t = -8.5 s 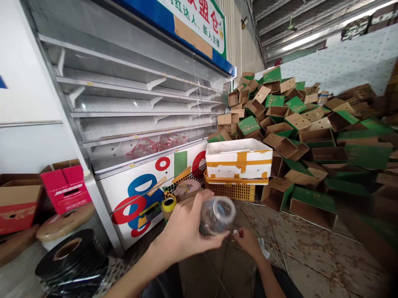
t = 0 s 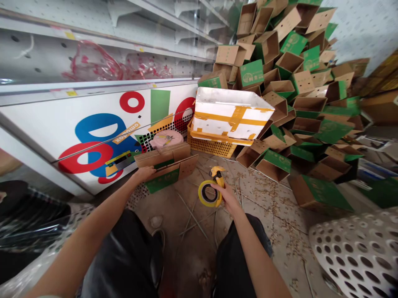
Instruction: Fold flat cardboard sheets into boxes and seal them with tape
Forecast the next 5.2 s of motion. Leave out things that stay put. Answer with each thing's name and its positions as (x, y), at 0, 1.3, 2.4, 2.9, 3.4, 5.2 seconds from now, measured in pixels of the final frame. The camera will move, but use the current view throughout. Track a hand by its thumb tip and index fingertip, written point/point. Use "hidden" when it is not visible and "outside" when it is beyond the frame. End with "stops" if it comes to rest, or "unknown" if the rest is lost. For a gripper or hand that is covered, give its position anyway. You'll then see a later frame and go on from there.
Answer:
yellow tape dispenser: (212, 190) (234, 253) outside (214, 297) hidden (227, 231)
green and brown cardboard box: hidden (213, 210) (211, 236) (212, 229) (208, 224) (205, 230)
right hand: (211, 184)/(214, 183) (245, 273)/(240, 254) outside outside/(214, 282) unknown

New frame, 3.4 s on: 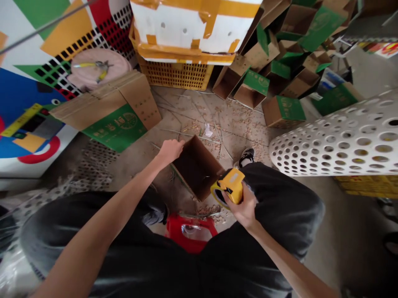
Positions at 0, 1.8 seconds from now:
left hand: (182, 147)/(181, 146) (196, 158)/(197, 158)

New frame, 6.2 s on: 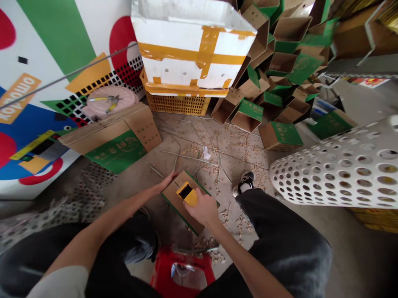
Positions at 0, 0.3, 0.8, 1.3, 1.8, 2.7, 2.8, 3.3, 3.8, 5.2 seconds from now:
yellow tape dispenser: (188, 195) (188, 194) (187, 192) (186, 192) (185, 191) (194, 201) (197, 204) (201, 211) (229, 248) (256, 176)
left hand: (177, 171)/(181, 174) (174, 192)/(174, 179) (175, 188)/(168, 181) (177, 190)/(178, 178) (173, 171)/(180, 164) (197, 182)/(200, 180) (197, 181)/(198, 181) (204, 187)/(204, 188) (202, 187)/(200, 187) (206, 192)/(206, 185)
right hand: (185, 202)/(195, 195) (186, 201)/(195, 195) (186, 200)/(195, 194) (185, 199)/(194, 194) (185, 198)/(194, 191) (194, 209)/(203, 203) (196, 214)/(205, 207) (200, 220)/(209, 213) (230, 256)/(234, 241) (254, 175)/(255, 172)

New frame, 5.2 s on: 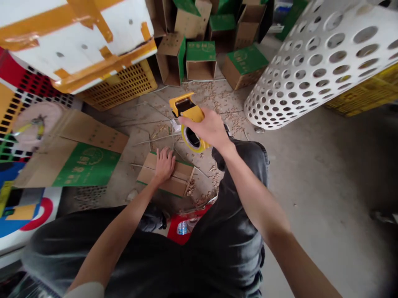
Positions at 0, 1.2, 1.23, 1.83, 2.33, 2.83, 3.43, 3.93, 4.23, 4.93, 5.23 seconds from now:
yellow tape dispenser: (190, 121) (189, 115) (188, 114) (184, 118) (183, 118) (179, 119) (178, 123) (176, 125) (175, 127) (174, 130) (177, 129)
green and brown cardboard box: (166, 174) (146, 161) (146, 161) (144, 161) (146, 161) (146, 161) (151, 169) (156, 175) stops
left hand: (176, 159)/(176, 153) (120, 147)/(123, 144) (123, 148)/(123, 144) (133, 153)/(121, 142) (135, 152)/(123, 143) (127, 148)/(122, 143) unknown
right hand: (182, 120)/(193, 118) (180, 120)/(195, 116) (180, 121)/(195, 116) (177, 124)/(191, 118) (177, 126)/(192, 119) (175, 129)/(188, 123) (174, 133)/(187, 125) (172, 135)/(185, 127) (170, 137)/(184, 128) (169, 141)/(182, 132) (173, 140)/(186, 131)

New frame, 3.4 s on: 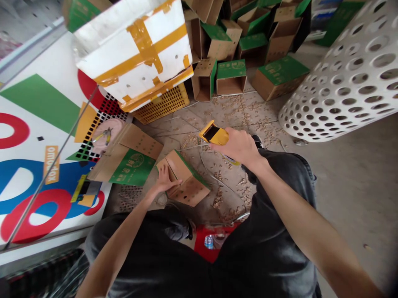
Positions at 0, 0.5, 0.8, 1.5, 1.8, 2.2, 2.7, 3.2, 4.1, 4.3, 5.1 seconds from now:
yellow tape dispenser: (215, 136) (213, 138) (212, 140) (211, 142) (214, 142) (212, 142) (211, 144) (212, 143) (210, 146) (209, 147) (208, 148)
green and brown cardboard box: (182, 178) (185, 184) (184, 184) (186, 185) (184, 184) (185, 185) (185, 186) (185, 188) (191, 199) (191, 199) (192, 203)
right hand: (212, 145)/(223, 138) (210, 147)/(221, 140) (208, 149)/(220, 141) (207, 152)/(218, 145) (210, 151)/(222, 144) (209, 152)/(220, 144) (209, 153)/(219, 145) (209, 153)/(219, 146) (208, 154)/(218, 146) (207, 155)/(217, 146) (206, 158)/(216, 149)

